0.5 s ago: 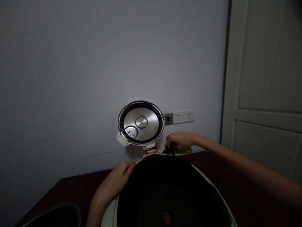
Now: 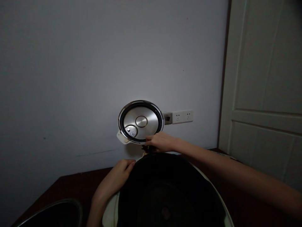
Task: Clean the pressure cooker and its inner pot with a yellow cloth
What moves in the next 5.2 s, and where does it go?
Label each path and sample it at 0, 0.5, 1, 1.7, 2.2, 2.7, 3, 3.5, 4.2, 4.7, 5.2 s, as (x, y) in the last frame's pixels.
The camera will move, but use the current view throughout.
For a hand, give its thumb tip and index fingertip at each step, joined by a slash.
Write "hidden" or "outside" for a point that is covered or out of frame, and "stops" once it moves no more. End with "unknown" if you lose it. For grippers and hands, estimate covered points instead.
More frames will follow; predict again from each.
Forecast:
yellow cloth with dark backing: (151, 149) (152, 147) (166, 146) (213, 165) hidden hidden hidden hidden hidden hidden hidden
left hand: (137, 162)/(138, 172) (137, 162)/(136, 173) (137, 162)/(137, 172) (130, 161)/(133, 157) (145, 202)/(150, 177) outside outside unknown
right hand: (154, 148)/(145, 146) (156, 147)/(146, 146) (169, 146)/(163, 148) (218, 170)/(196, 159) unknown

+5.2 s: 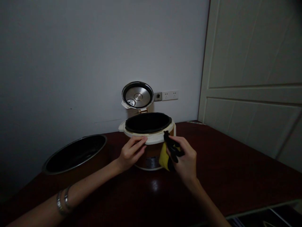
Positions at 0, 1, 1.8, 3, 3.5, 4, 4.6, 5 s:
yellow cloth with dark backing: (168, 153) (152, 158) (166, 169) (134, 154) (135, 160) (135, 156) (153, 170) (163, 174)
left hand: (143, 147)/(149, 139) (145, 143)/(147, 141) (150, 161)/(149, 151) (138, 147)/(136, 142) (141, 151)/(142, 151) (139, 144)/(137, 144) (150, 173)/(150, 172) (157, 178)/(162, 174)
right hand: (171, 147)/(168, 138) (159, 157)/(149, 145) (169, 156)/(177, 155) (164, 141)/(165, 136) (161, 142)/(163, 138) (162, 142)/(163, 139) (168, 150)/(168, 144) (155, 180)/(155, 171)

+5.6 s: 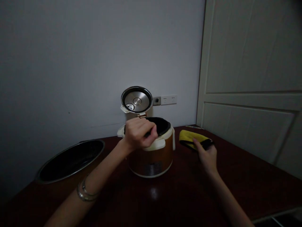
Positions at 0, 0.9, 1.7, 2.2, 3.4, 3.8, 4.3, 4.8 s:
yellow cloth with dark backing: (193, 140) (178, 141) (178, 149) (178, 151) (171, 151) (171, 163) (170, 152) (174, 145)
left hand: (155, 127)/(154, 131) (155, 128)/(156, 136) (156, 129)/(157, 137) (156, 128)/(157, 137) (153, 153)/(157, 150) stops
right hand: (194, 139)/(197, 138) (183, 149)/(175, 138) (180, 155)/(174, 147) (179, 156)/(174, 149) (167, 161)/(175, 146) (169, 174)/(172, 157) (161, 160)/(171, 146) (164, 149)/(171, 137)

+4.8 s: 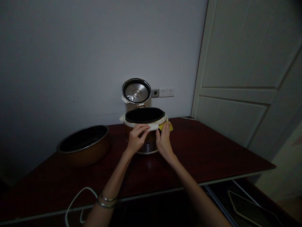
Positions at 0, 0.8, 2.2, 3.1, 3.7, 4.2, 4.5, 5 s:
yellow cloth with dark backing: (166, 128) (166, 135) (147, 136) (152, 138) (147, 155) (133, 144) (130, 135) (130, 141)
left hand: (148, 131)/(151, 129) (149, 131)/(151, 129) (143, 134)/(138, 131) (146, 135)/(142, 138) (138, 152)/(135, 151) (134, 144)/(127, 138) (136, 136)/(125, 131) (136, 143)/(124, 135)
right hand: (157, 130)/(165, 123) (159, 137)/(166, 129) (154, 133)/(158, 130) (157, 132)/(161, 131) (152, 151)/(157, 151) (140, 146)/(142, 145) (176, 122)/(179, 119) (170, 124)/(167, 122)

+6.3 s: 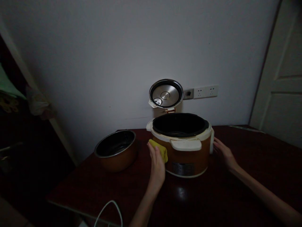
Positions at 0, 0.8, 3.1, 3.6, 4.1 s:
yellow cloth with dark backing: (159, 151) (162, 164) hidden (156, 159) (156, 146)
left hand: (155, 147)/(149, 142) (164, 164)/(154, 157) unknown

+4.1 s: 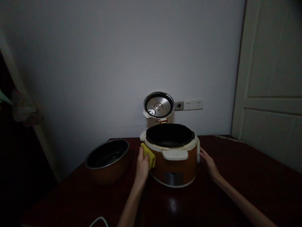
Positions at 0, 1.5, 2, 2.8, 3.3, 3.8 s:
yellow cloth with dark backing: (149, 156) (155, 166) (153, 167) (152, 179) (141, 189) (144, 192)
left hand: (149, 150)/(147, 146) (156, 164)/(146, 156) (153, 169)/(146, 162) (151, 172)/(142, 163) (140, 188)/(134, 172) (142, 187)/(137, 174)

